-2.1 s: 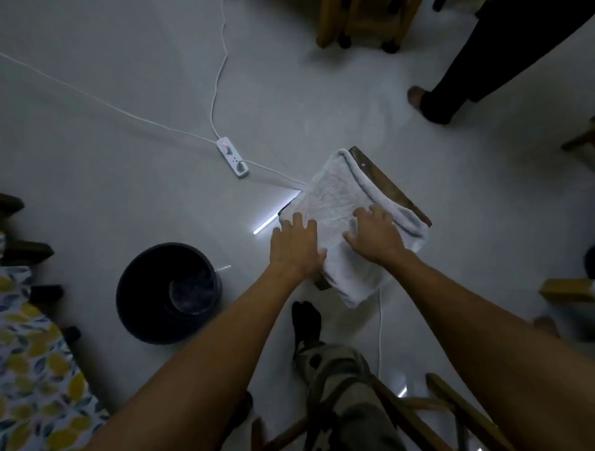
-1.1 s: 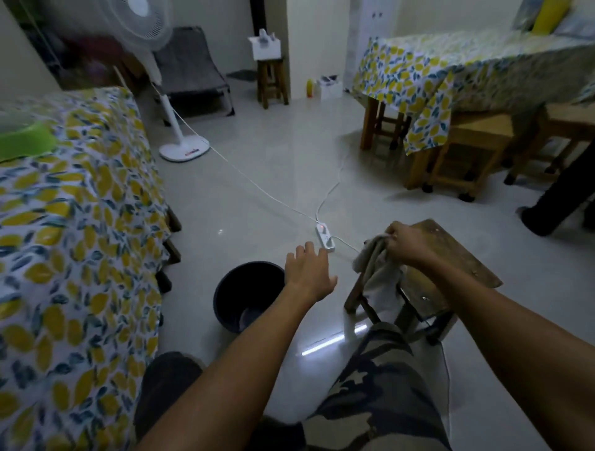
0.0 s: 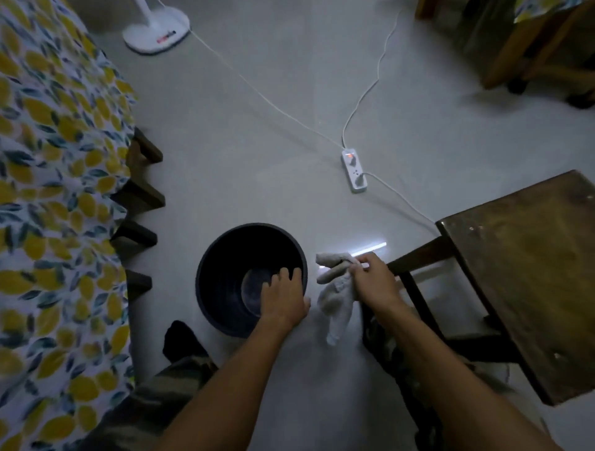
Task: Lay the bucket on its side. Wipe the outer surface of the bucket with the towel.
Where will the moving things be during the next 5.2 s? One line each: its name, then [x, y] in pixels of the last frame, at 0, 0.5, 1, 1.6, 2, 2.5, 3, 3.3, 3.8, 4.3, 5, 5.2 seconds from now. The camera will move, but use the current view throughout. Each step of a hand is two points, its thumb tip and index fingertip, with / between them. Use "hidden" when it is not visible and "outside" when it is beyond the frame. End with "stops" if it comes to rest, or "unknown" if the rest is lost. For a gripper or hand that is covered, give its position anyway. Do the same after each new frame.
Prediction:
light grey towel: [337, 292] [344, 289] [339, 284] [308, 297] [287, 281] [297, 260] [300, 260] [259, 265] [271, 252] [284, 255] [305, 278] [280, 278]
black plastic bucket: [251, 279] [243, 279] [284, 293] [271, 296] [271, 293] [267, 293] [269, 294] [274, 290] [272, 293] [273, 293] [269, 283] [273, 292]
left hand: [310, 296]/[296, 271] [295, 288]/[284, 257] [260, 291]/[244, 269] [251, 314]/[233, 272] [251, 321]/[245, 256] [255, 317]/[245, 253] [256, 317]/[246, 252] [255, 314]/[247, 250] [256, 317]/[244, 253] [257, 318]/[245, 254] [256, 309]/[245, 263] [261, 305]/[237, 254]
right hand: [356, 265]/[352, 265] [358, 265]/[354, 262] [356, 256]/[352, 255] [318, 271]/[316, 272] [272, 291]/[271, 288] [290, 279]/[299, 260] [292, 282]/[302, 263] [259, 288]/[262, 270] [268, 259]/[276, 256] [273, 256]/[276, 250] [315, 262]/[317, 260] [264, 306]/[267, 287]

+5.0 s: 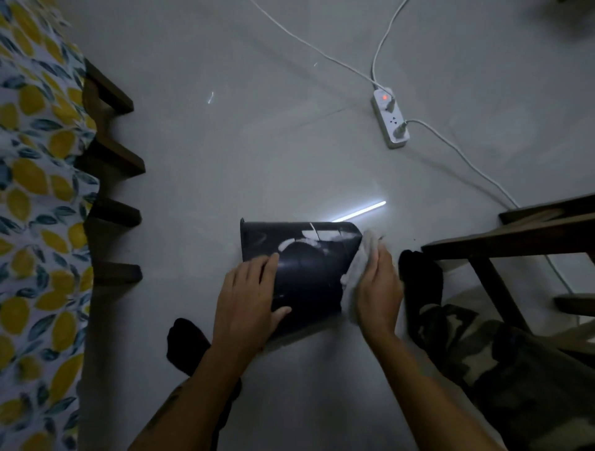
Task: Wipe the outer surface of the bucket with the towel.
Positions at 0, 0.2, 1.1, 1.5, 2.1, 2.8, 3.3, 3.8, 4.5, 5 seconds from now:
light grey towel: [358, 274] [324, 275] [312, 256] [286, 264] [350, 269] [360, 269] [309, 248] [355, 267] [312, 285] [341, 259]
black plastic bucket: [299, 275] [305, 288] [296, 293] [304, 287] [302, 274] [299, 282] [298, 292] [296, 279] stops
left hand: [295, 321]/[272, 257] [302, 317]/[258, 242] [297, 344]/[259, 262] [291, 299]/[265, 252] [299, 316]/[265, 234] [304, 311]/[259, 253] [305, 322]/[256, 248] [299, 302]/[257, 230] [297, 303]/[255, 240] [308, 311]/[258, 236]
right hand: [376, 253]/[372, 247] [305, 318]/[305, 288] [299, 229]/[302, 234] [271, 292]/[277, 275] [372, 219]/[363, 228] [376, 242]/[367, 242] [284, 253]/[285, 233] [341, 303]/[349, 278] [309, 329]/[303, 298] [339, 217]/[343, 221]

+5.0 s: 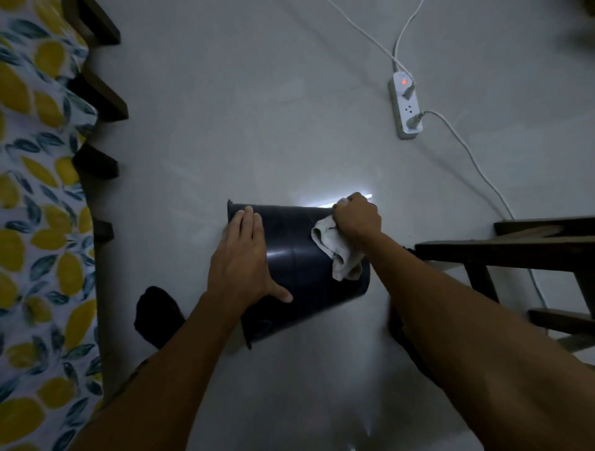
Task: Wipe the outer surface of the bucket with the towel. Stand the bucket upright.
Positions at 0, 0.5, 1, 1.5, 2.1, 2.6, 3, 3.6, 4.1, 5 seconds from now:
light grey towel: [338, 246] [344, 253] [335, 232] [333, 263] [337, 276] [353, 258] [341, 280] [352, 259] [296, 262] [343, 292]
black plastic bucket: [294, 266] [292, 247] [291, 272] [298, 281] [298, 290] [298, 284] [299, 283] [295, 254] [304, 305] [253, 275]
left hand: [301, 298]/[256, 209] [283, 268]/[261, 235] [295, 319]/[261, 229] [272, 337]/[277, 237] [277, 363]/[269, 264] [276, 349]/[273, 247] [281, 343]/[279, 241] [298, 331]/[280, 264] [319, 353]/[265, 275] [339, 299]/[351, 266]
right hand: [344, 201]/[346, 206] [367, 222]/[361, 213] [302, 250]/[307, 222] [304, 308]/[304, 275] [298, 310]/[300, 277] [326, 295]/[332, 264] [351, 230]/[359, 233] [368, 230]/[373, 220] [295, 287]/[289, 257] [356, 255]/[360, 250]

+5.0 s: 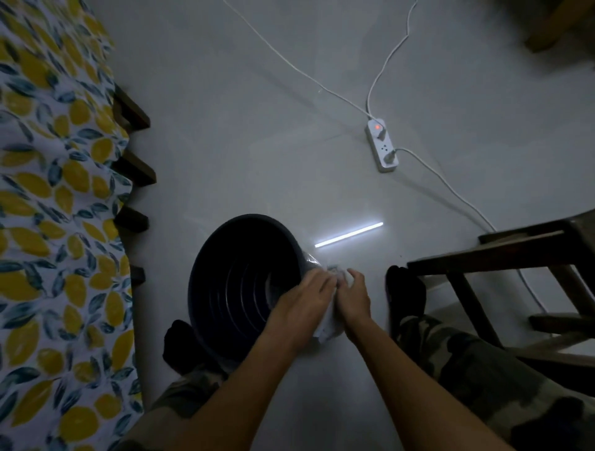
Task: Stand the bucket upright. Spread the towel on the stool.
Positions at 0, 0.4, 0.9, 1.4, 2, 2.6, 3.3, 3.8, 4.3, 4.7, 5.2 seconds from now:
light grey towel: [332, 305] [385, 296] [401, 280] outside hidden hidden hidden hidden outside outside outside
black plastic bucket: [251, 290] [310, 319] stops
left hand: [326, 310]/[333, 281] [367, 337]/[386, 299] [405, 328]/[389, 266] outside/[567, 359] unknown
right hand: [341, 273]/[347, 270] [385, 291]/[395, 288] [402, 279]/[409, 263] outside unknown

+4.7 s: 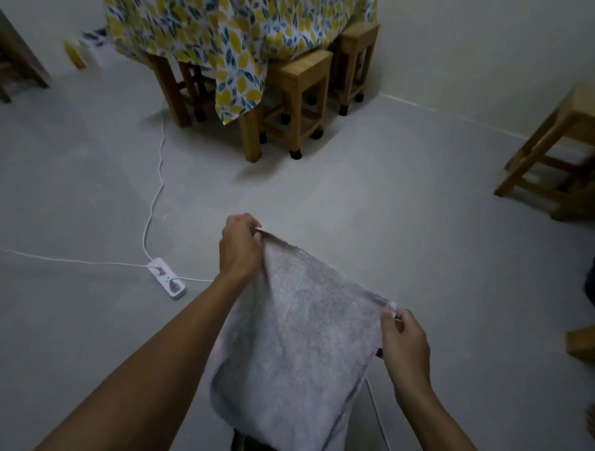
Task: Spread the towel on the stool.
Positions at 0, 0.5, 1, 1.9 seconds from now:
light grey towel: [297, 339] [296, 342] [291, 339] [285, 340]
left hand: [254, 233]/[260, 230] [278, 281]/[270, 261] [210, 333]/[217, 299] [293, 281]/[280, 248]
right hand: [388, 305]/[381, 327] [328, 321]/[338, 291] [299, 320]/[318, 288] [301, 320]/[319, 287]

